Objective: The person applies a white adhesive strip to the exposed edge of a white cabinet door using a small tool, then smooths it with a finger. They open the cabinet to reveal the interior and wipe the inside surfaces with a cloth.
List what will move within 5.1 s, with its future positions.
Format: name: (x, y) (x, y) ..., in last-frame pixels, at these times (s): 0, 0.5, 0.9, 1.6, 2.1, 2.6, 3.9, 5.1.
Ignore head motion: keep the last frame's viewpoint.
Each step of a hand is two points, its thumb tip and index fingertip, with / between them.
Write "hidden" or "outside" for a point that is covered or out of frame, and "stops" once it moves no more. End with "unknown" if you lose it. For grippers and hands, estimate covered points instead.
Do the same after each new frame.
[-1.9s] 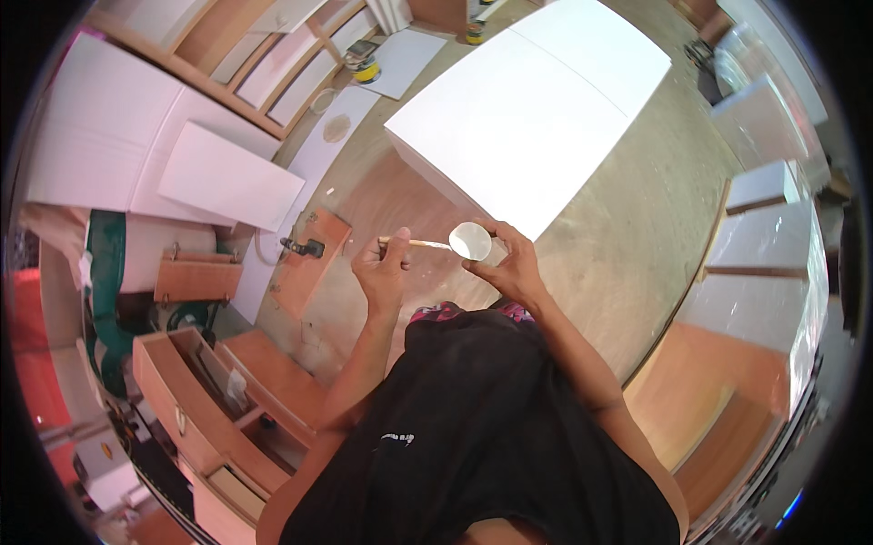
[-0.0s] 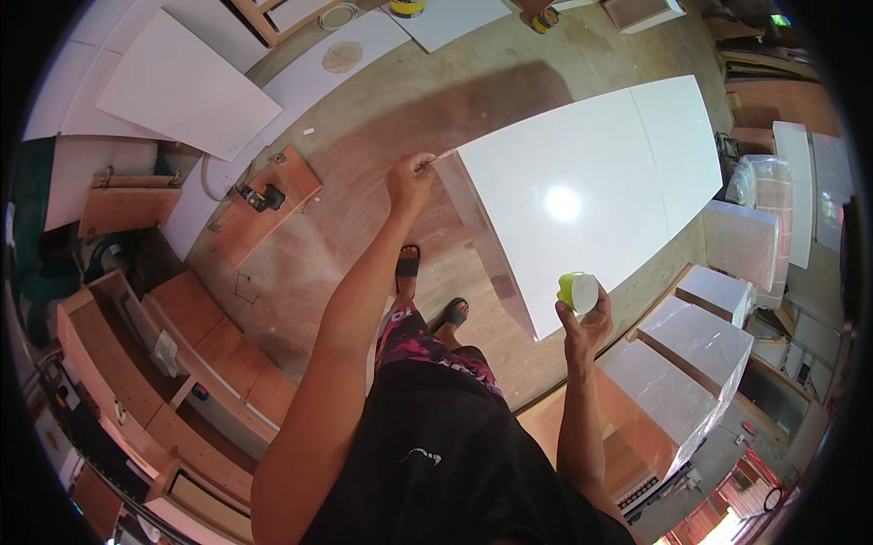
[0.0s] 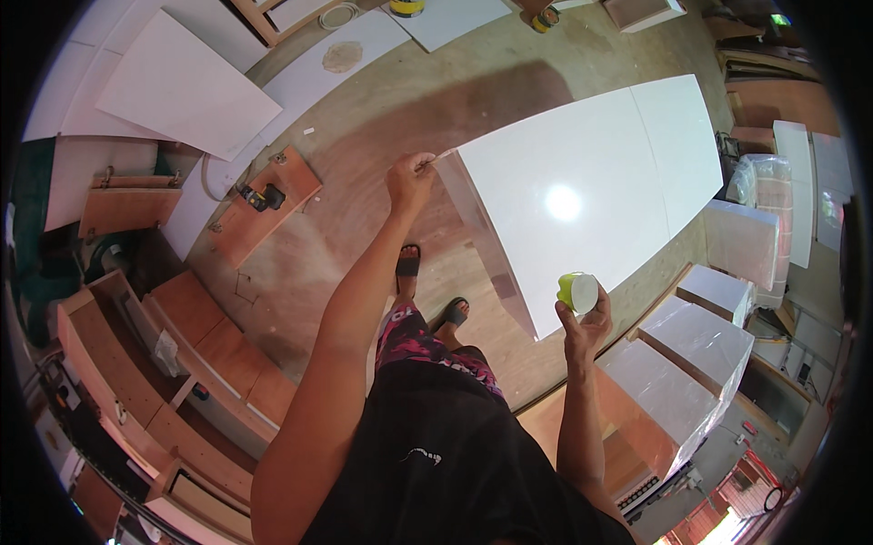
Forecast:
small green cup of white paint: (580, 293) (571, 286) (571, 287) (570, 289) (571, 292) (575, 298) (588, 336) (596, 355)
thin wooden applicator brush: (431, 162) (433, 157) (432, 152) (439, 166) (449, 183) (455, 198) (483, 256) (501, 289)
left hand: (433, 164)/(428, 156) (435, 160)/(432, 151) (432, 158)/(432, 149) (434, 170)/(434, 161) (448, 185)/(445, 179) (452, 200)/(451, 192) (481, 258)/(479, 251) (499, 295)/(498, 287)

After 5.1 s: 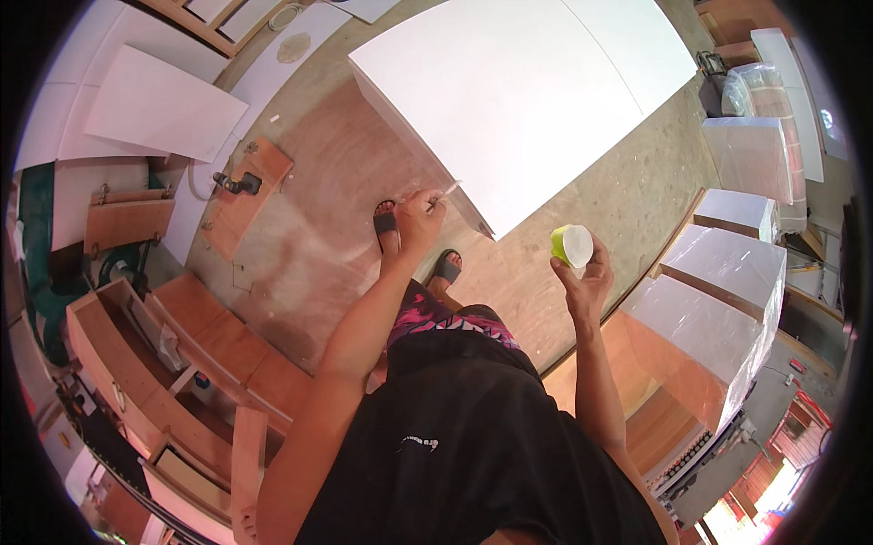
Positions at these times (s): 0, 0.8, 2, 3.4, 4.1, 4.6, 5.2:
small green cup of white paint: (573, 245) (581, 257) (568, 242) (563, 234) (560, 223) (555, 212) (539, 180)
thin wooden applicator brush: (442, 195) (463, 227) (445, 200) (415, 159) (404, 144) (401, 142) (347, 74)
left hand: (441, 202)/(439, 194) (459, 235)/(458, 227) (437, 204)/(439, 195) (413, 167)/(409, 161) (403, 152)/(401, 145) (399, 148)/(396, 142) (345, 81)/(343, 77)
right hand: (553, 258)/(579, 232) (562, 271)/(587, 244) (550, 256)/(574, 228) (544, 248)/(569, 220) (541, 238)/(565, 209) (535, 227)/(560, 198) (517, 194)/(545, 165)

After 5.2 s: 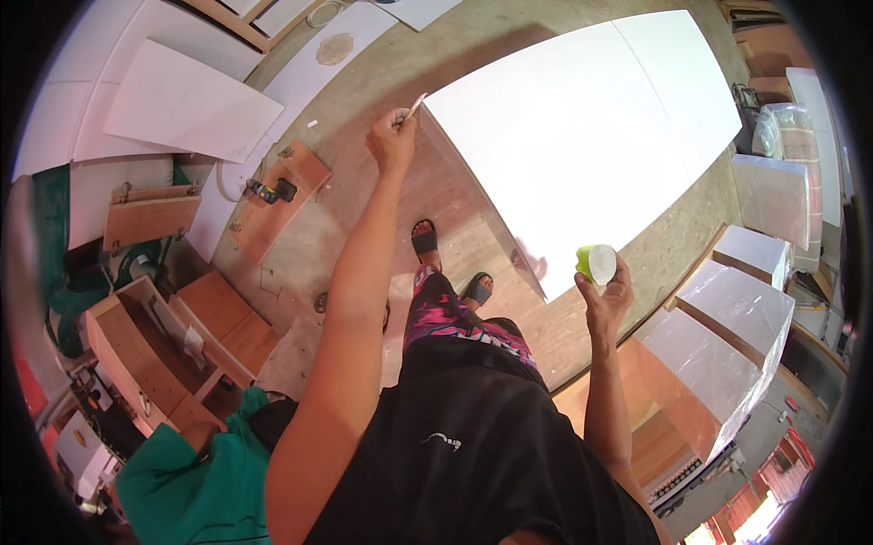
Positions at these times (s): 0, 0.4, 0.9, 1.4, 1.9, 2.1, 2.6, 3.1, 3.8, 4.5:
small green cup of white paint: (597, 263) (607, 272) (626, 331) (566, 370) (561, 394) (561, 392) (562, 383) (580, 372) (595, 365) (583, 362)
thin wooden applicator brush: (411, 110) (458, 180) (516, 298) (558, 402) (554, 401) (557, 403) (559, 403) (566, 404) (575, 389) (546, 367)
left hand: (409, 119)/(406, 112) (457, 186)/(451, 179) (514, 302)/(510, 295) (557, 406)/(560, 397) (561, 400)/(556, 395) (562, 404)/(559, 399) (563, 403)/(560, 399) (569, 407)/(566, 400) (580, 392)/(572, 384) (542, 367)/(537, 369)
right hand: (577, 275)/(604, 248) (588, 284)/(615, 258) (611, 343)/(630, 319) (562, 383)/(574, 357) (554, 404)/(565, 384) (553, 404)/(564, 383) (556, 399)/(565, 371) (572, 387)/(587, 359) (589, 378)/(603, 353) (576, 376)/(589, 347)

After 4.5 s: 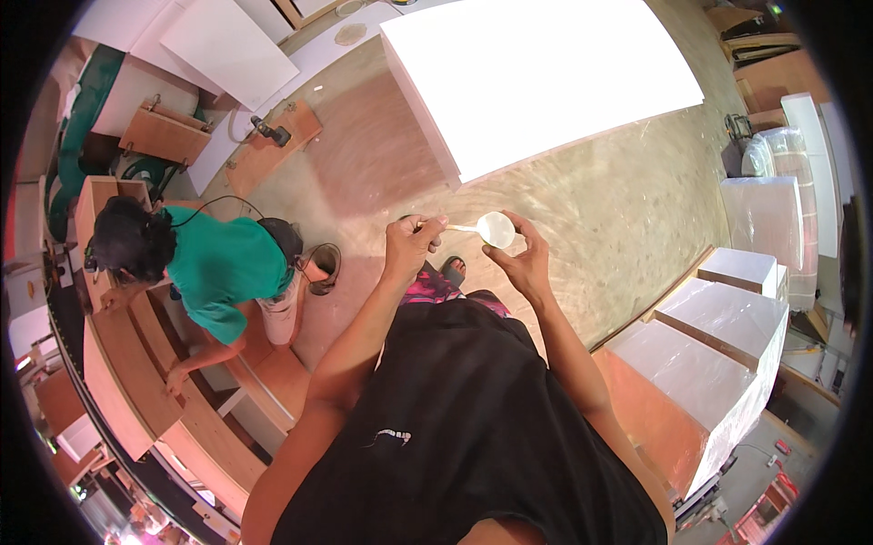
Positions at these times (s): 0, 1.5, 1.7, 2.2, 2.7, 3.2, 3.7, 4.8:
small green cup of white paint: (495, 230) (541, 235) (543, 236) (543, 237) (538, 219) (543, 165) (580, 149) (577, 139)
thin wooden applicator brush: (449, 226) (440, 174) (442, 172) (441, 171) (417, 179) (416, 177) (435, 176) (439, 177)
left hand: (442, 218)/(441, 230) (443, 176)/(440, 170) (442, 176)/(440, 170) (440, 175)/(439, 170) (418, 182)/(417, 174) (417, 174)/(412, 176) (440, 166)/(432, 175) (444, 165)/(439, 174)
right hand: (487, 247)/(502, 213) (527, 247)/(545, 224) (528, 248)/(547, 224) (527, 248)/(548, 225) (523, 231)/(542, 207) (535, 181)/(545, 153) (574, 167)/(579, 135) (570, 157)/(576, 122)

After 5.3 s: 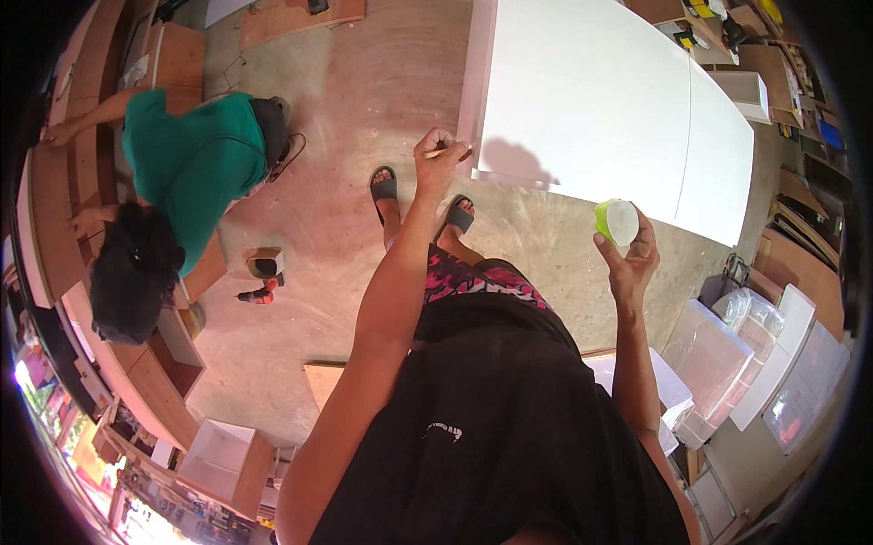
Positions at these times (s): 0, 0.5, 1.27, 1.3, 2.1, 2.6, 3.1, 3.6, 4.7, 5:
small green cup of white paint: (617, 222) (616, 222) (616, 228) (616, 227) (615, 222) (614, 221) (613, 221) (599, 219) (542, 364) (550, 393)
thin wooden applicator brush: (449, 151) (449, 155) (447, 172) (447, 171) (448, 146) (447, 162) (445, 173) (420, 191) (534, 383) (541, 403)
left hand: (462, 144)/(451, 149) (467, 146)/(451, 154) (463, 164)/(447, 171) (463, 164)/(447, 171) (460, 140)/(448, 145) (461, 154)/(446, 161) (457, 168)/(442, 175) (434, 188)/(427, 193) (542, 385)/(537, 379) (549, 403)/(544, 399)
right hand: (598, 234)/(627, 205) (597, 235)/(626, 204) (598, 240)/(625, 210) (598, 239)/(625, 210) (596, 234)/(624, 205) (595, 233)/(622, 204) (595, 234)/(621, 204) (581, 234)/(606, 202) (535, 376)/(550, 350) (546, 401)/(559, 383)

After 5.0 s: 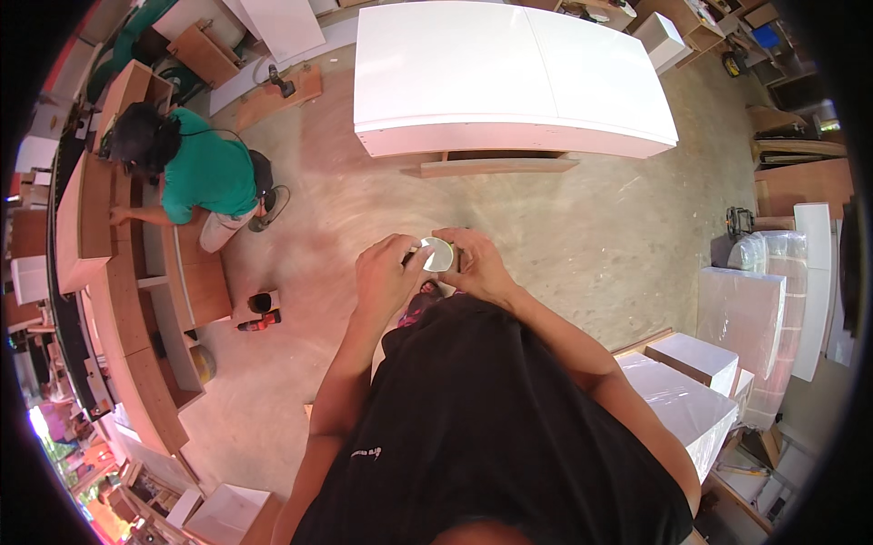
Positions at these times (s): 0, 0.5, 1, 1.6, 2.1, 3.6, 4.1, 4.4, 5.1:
small green cup of white paint: (436, 255) (558, 233) (623, 209) (591, 167) (534, 129) (473, 77) (515, 60) (518, 71) (523, 74)
thin wooden applicator brush: (416, 252) (548, 225) (628, 206) (588, 177) (508, 146) (396, 151) (364, 155) (363, 151) (371, 152)
left hand: (425, 251)/(417, 246) (559, 230)/(550, 221) (635, 204)/(629, 196) (588, 181)/(584, 174) (505, 142)/(498, 147) (386, 160)/(385, 161) (369, 156)/(364, 157) (367, 151)/(361, 151) (375, 150)/(368, 150)
right hand: (441, 272)/(438, 237) (553, 250)/(555, 216) (620, 227)/(620, 196) (591, 183)/(589, 150) (541, 146)/(529, 115) (478, 92)/(463, 67) (516, 76)/(511, 53) (518, 85)/(515, 64) (522, 87)/(520, 67)

